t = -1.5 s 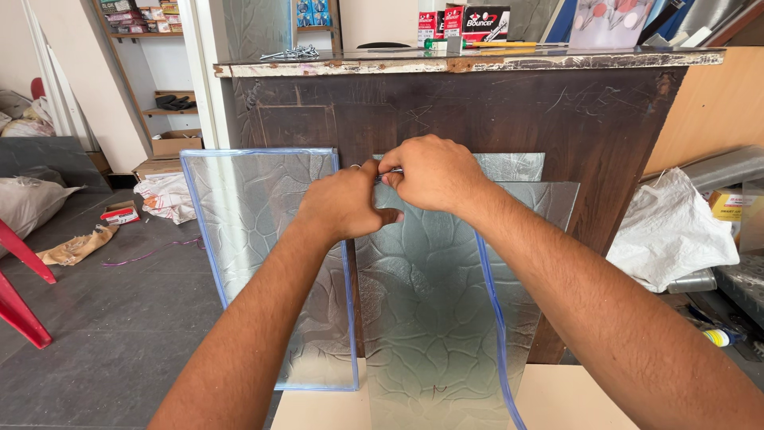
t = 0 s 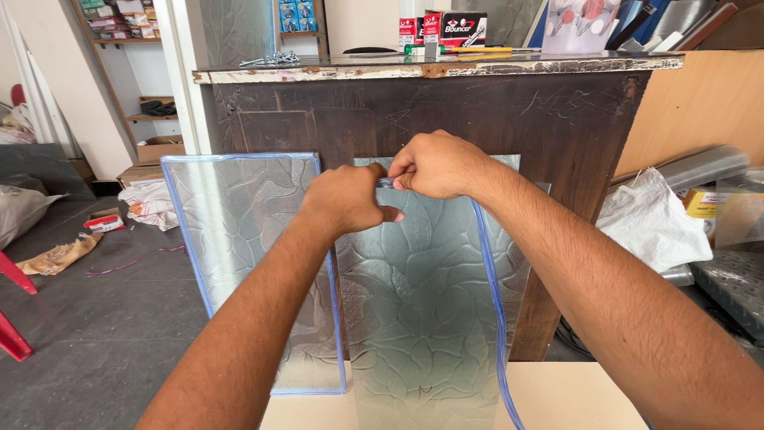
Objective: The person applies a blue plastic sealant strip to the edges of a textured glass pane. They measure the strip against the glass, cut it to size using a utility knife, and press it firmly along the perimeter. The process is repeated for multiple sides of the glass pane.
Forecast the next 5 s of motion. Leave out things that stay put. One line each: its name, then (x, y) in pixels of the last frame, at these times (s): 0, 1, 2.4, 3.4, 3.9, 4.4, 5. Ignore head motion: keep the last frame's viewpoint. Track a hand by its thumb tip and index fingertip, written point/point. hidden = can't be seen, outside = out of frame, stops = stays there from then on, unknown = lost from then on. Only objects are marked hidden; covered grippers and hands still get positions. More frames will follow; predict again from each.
blue plastic sealant strip: (495, 296) (495, 296) (489, 301) (513, 289) (517, 344) (480, 406) outside
textured glass pane: (432, 313) (433, 319) (438, 320) (422, 287) (423, 275) (424, 338) (424, 338)
dark teal cutting blade: hidden hidden hidden hidden (523, 424) outside outside
left hand: (403, 221)/(380, 181) (337, 196)/(342, 186) (358, 211)/(359, 204) (351, 182)/(349, 178) (355, 188)/(339, 174) (405, 291)/(404, 279) (397, 409)/(396, 410)
right hand: (399, 188)/(394, 180) (400, 189)/(390, 182) (403, 176)/(399, 169) (516, 202)/(516, 200) (535, 250)/(535, 248) (472, 342)/(475, 336) outside

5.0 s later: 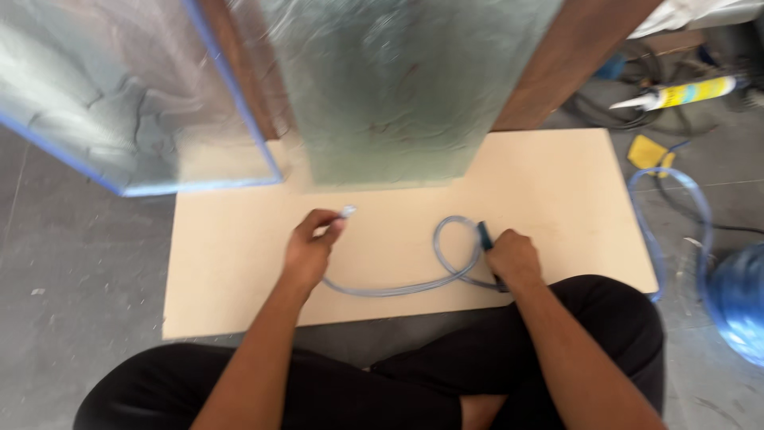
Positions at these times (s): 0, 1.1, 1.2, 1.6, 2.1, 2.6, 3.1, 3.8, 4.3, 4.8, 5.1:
blue plastic sealant strip: (436, 283) (453, 299) (453, 299) (456, 298) (471, 285) (476, 284) (474, 282) (479, 280) (477, 271) (481, 263) (480, 263)
dark teal cutting blade: (491, 252) (500, 240) (499, 240) (518, 193) (395, 236) (396, 237) (382, 226) stops
left hand: (339, 221)/(339, 220) (359, 237)/(356, 227) (359, 236)/(357, 228) (356, 237)/(355, 228) (372, 239)/(365, 236) (368, 228)/(366, 228) (366, 229)/(367, 226) (374, 232)/(370, 225) stops
right hand: (487, 252)/(501, 252) (491, 250)/(508, 238) (491, 250)/(505, 237) (509, 217)/(516, 212) (398, 246)/(403, 238) (399, 247)/(405, 238) (387, 239)/(394, 238) (391, 242)/(399, 242) (389, 241)/(399, 242) (388, 238)/(397, 236) (385, 234)/(396, 236)

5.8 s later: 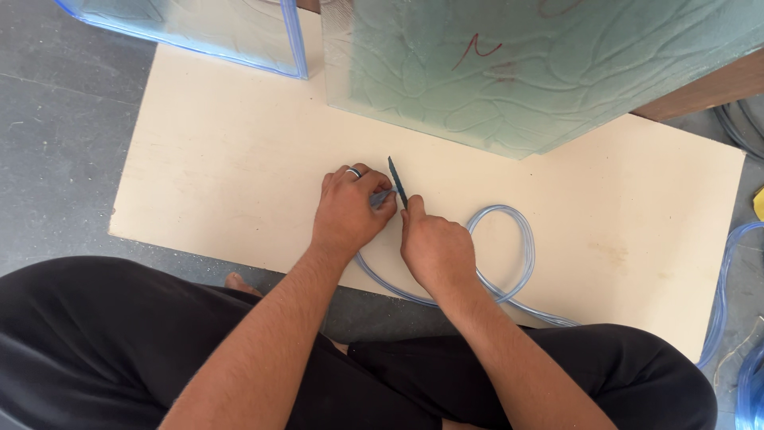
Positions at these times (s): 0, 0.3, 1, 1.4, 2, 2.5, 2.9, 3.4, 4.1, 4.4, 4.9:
blue plastic sealant strip: (510, 294) (510, 293) (508, 299) (502, 296) (499, 299) (497, 300) (504, 290) (440, 297) (438, 295) (440, 302) (448, 307)
dark teal cutting blade: (401, 193) (400, 194) (400, 198) (401, 202) (400, 202) (401, 203) (400, 199) (400, 197) (390, 192) (389, 202) (439, 209)
right hand: (402, 214)/(416, 222) (403, 217)/(416, 223) (405, 218)/(415, 222) (402, 219)/(412, 224) (401, 217)/(413, 220) (402, 220)/(411, 224) (400, 213)/(410, 222) (401, 215)/(412, 223) (403, 223)/(410, 228) (398, 228)/(406, 236) (436, 239)/(446, 244)

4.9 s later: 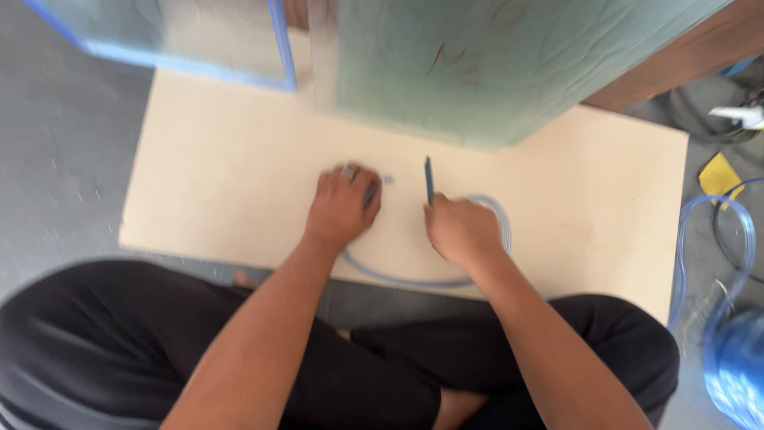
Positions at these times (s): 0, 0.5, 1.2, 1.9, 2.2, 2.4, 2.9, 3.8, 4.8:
blue plastic sealant strip: (448, 283) (449, 294) (444, 291) (466, 276) (560, 264) (644, 252) outside outside outside
textured glass pane: (454, 55) (454, 55) (454, 55) (454, 55) (454, 55) (454, 55) (454, 55) outside outside
dark teal cutting blade: (431, 195) (552, 192) (566, 223) stops
small blue strip offcut: (389, 180) (389, 180) (469, 173) hidden hidden hidden hidden hidden hidden
left hand: (376, 190)/(375, 180) (378, 198)/(362, 174) (370, 185)/(357, 162) (477, 134)/(459, 127) (608, 70)/(576, 28) outside unknown
right hand: (431, 224)/(440, 228) (519, 198)/(553, 197) (464, 179)/(464, 162) (477, 181)/(483, 140) (565, 132)/(565, 105) (703, 72)/(716, 19) unknown

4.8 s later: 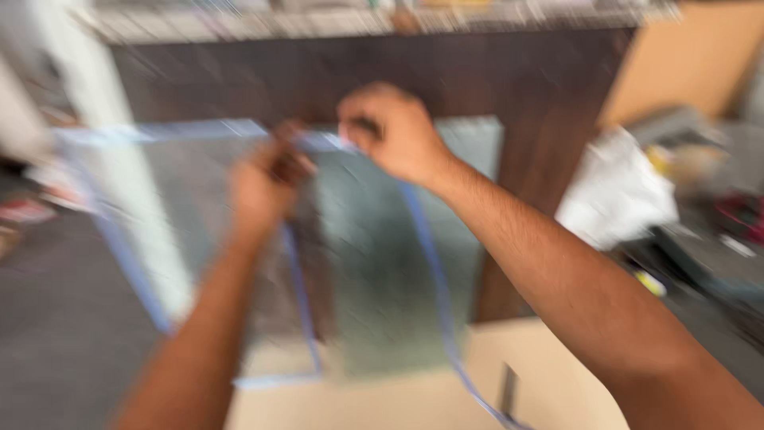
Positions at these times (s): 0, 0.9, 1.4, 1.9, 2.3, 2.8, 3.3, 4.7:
blue plastic sealant strip: (438, 281) (377, 248) (371, 256) (370, 273) (447, 258) stops
textured glass pane: (388, 263) (396, 250) (386, 267) (372, 278) (370, 282) (368, 279) (369, 276) (379, 279)
left hand: (301, 147)/(295, 123) (306, 158)/(303, 128) (302, 164)/(299, 134) (294, 164)/(289, 136) (297, 168)/(267, 119) (298, 166)/(279, 124) (297, 164)/(281, 124) (301, 164)/(293, 136)
right hand: (349, 137)/(348, 119) (537, 310)/(539, 312) (509, 22)/outside (314, 185)/(323, 159) (314, 136)/(305, 125) (305, 137)/(297, 131) (299, 131)/(294, 123) (306, 137)/(301, 132)

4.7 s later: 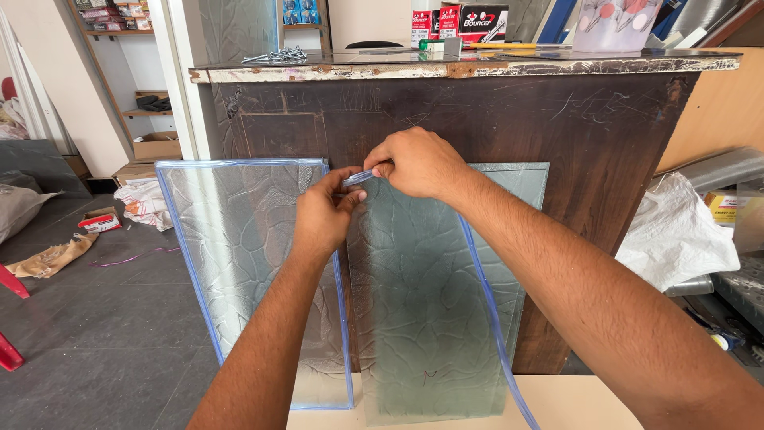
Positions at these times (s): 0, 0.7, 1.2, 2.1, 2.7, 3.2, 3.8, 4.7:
blue plastic sealant strip: (488, 293) (496, 305) (529, 282) (498, 298) (497, 309) (579, 274) (540, 288) (521, 284)
left hand: (364, 195)/(359, 170) (381, 201)/(353, 129) (402, 216)/(355, 208) (349, 188)/(343, 169) (391, 176)/(397, 113) (421, 214)/(403, 181) (454, 213)/(427, 188) (482, 201)/(456, 173)
right hand: (373, 172)/(368, 167) (379, 177)/(369, 175) (392, 174)/(386, 164) (395, 186)/(381, 179) (411, 187)/(397, 180) (443, 171)/(434, 161) (444, 181)/(440, 167) (477, 177)/(467, 164)

